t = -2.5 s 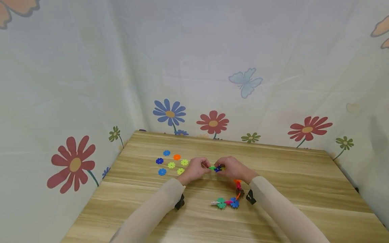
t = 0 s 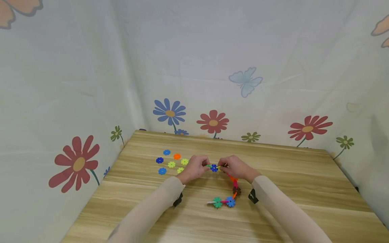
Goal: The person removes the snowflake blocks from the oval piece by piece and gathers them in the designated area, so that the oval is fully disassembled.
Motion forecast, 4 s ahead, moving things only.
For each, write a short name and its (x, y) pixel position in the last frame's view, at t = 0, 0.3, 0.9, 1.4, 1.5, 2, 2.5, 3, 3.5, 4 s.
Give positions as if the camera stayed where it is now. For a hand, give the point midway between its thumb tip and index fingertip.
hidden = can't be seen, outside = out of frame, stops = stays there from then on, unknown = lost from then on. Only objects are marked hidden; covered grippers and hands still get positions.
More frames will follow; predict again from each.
green snowflake block: (210, 165) (208, 164) (198, 154) (196, 161) (196, 163) (196, 165) (197, 165) hidden hidden hidden
left hand: (206, 166) (205, 164) (197, 154) (193, 160) (193, 162) (193, 163) (193, 162) (198, 164) (206, 167) (208, 167)

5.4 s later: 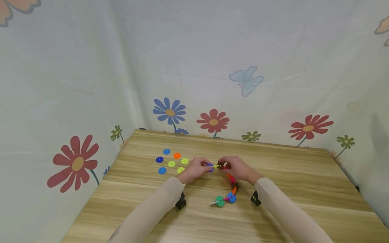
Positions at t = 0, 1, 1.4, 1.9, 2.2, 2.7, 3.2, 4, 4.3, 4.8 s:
dark blue snowflake block: (210, 167) (207, 167) (203, 167) (191, 165) (179, 164) (160, 162) (151, 167) stops
left hand: (208, 165) (206, 165) (201, 164) (189, 162) (177, 161) (158, 159) (149, 164) (150, 164) (151, 160) (170, 157)

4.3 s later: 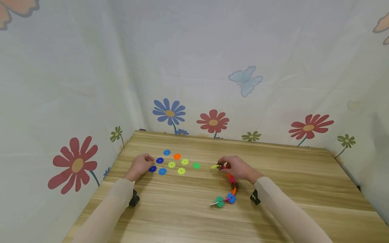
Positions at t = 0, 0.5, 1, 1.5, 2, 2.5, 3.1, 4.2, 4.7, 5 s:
yellow snowflake block: (214, 167) (214, 167) (213, 167) (213, 168) (212, 166) (213, 165) (213, 164) (204, 164) (195, 157) (194, 158)
left hand: (152, 161) (170, 157) (185, 160) (202, 166) (208, 167) (208, 166) (210, 165) (201, 165) (193, 157) (192, 157)

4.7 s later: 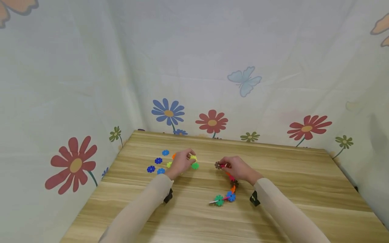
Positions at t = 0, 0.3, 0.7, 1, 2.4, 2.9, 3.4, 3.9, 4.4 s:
yellow snowflake block: (193, 157) (193, 159) (193, 168) (192, 173) stops
brown snowflake block: (218, 165) (218, 165) (218, 165) (219, 165) (215, 167) (214, 168) (213, 169) (211, 169) (209, 169)
pink snowflake block: (223, 165) (223, 165) (223, 165) (224, 165) (220, 167) (219, 168) (218, 169) stops
left hand: (192, 157) (191, 157) (190, 166) (190, 172) (197, 167) (206, 165) (208, 167) (206, 166) (204, 167)

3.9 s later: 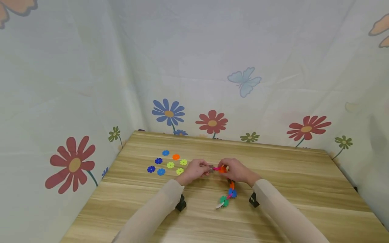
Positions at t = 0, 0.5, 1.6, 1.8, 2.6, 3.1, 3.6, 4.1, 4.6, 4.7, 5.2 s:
brown snowflake block: (211, 169) (209, 169) (208, 170) (208, 170) (207, 169) (203, 168) (197, 162) (199, 162) (205, 165) (205, 165) (209, 168)
left hand: (206, 166) (204, 167) (207, 167) (207, 167) (205, 168) (202, 165) (195, 159) (196, 161) (202, 164) stops

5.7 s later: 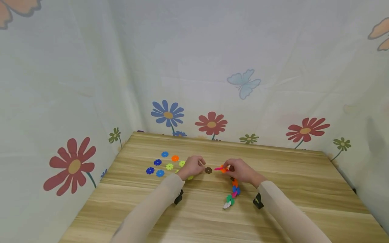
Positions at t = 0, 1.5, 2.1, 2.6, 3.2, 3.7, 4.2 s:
pink snowflake block: (218, 169) (214, 167) (211, 166) (211, 166) (209, 167) (205, 166) (195, 162)
left hand: (201, 165) (210, 168) (208, 168) (208, 167) (207, 168) (203, 167) (194, 162)

